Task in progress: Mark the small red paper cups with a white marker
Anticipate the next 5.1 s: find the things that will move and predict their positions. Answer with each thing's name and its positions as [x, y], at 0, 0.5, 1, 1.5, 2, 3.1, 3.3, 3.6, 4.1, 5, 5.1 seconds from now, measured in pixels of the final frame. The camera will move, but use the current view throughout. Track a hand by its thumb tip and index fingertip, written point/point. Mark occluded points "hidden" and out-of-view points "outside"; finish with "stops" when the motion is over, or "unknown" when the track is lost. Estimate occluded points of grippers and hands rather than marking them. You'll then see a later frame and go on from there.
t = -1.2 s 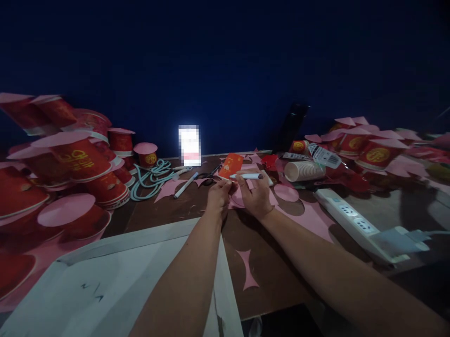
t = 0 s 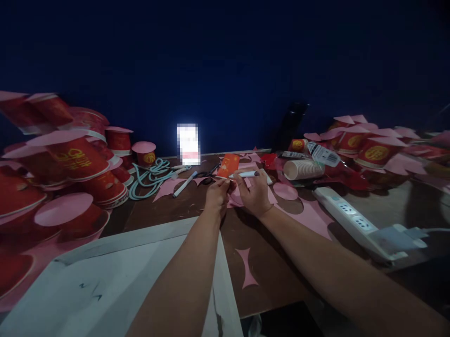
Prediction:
left hand: [234, 178]/[233, 180] [233, 178]/[231, 180] [234, 179]/[233, 180] [234, 178]/[234, 180] [235, 178]/[233, 180] [233, 178]/[233, 180] [228, 177]/[226, 177] stops

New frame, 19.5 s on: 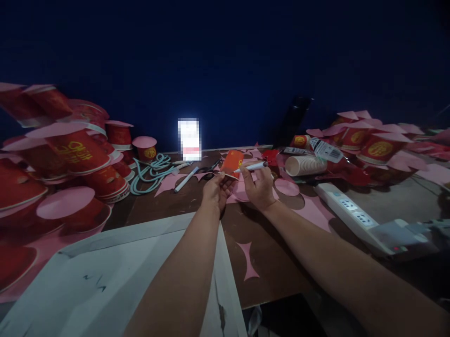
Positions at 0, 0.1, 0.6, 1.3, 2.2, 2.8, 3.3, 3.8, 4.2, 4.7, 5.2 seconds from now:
small red paper cup: [233, 164] [232, 164] [232, 163] [232, 164] [229, 162] [233, 165] [243, 165] [236, 165] [231, 164] stops
white marker pen: [252, 167] [254, 167] [254, 166] [252, 167] [259, 165] [250, 165] [254, 162] [261, 157] [253, 169] [249, 171] [249, 171]
left hand: [224, 173]/[225, 172] [224, 173]/[225, 171] [223, 173]/[225, 171] [223, 173]/[225, 172] [220, 171]/[220, 169] [219, 172]/[220, 171] [237, 172]/[238, 174] [233, 176]/[230, 175] [230, 176]/[228, 172] stops
right hand: [243, 169]/[242, 167] [244, 168]/[242, 167] [245, 168]/[244, 166] [243, 169]/[242, 168] [248, 166]/[247, 166] [251, 159]/[244, 162] [255, 156]/[249, 157] [258, 156]/[251, 153] [243, 170]/[239, 162] [240, 172]/[236, 166] [239, 172]/[237, 168]

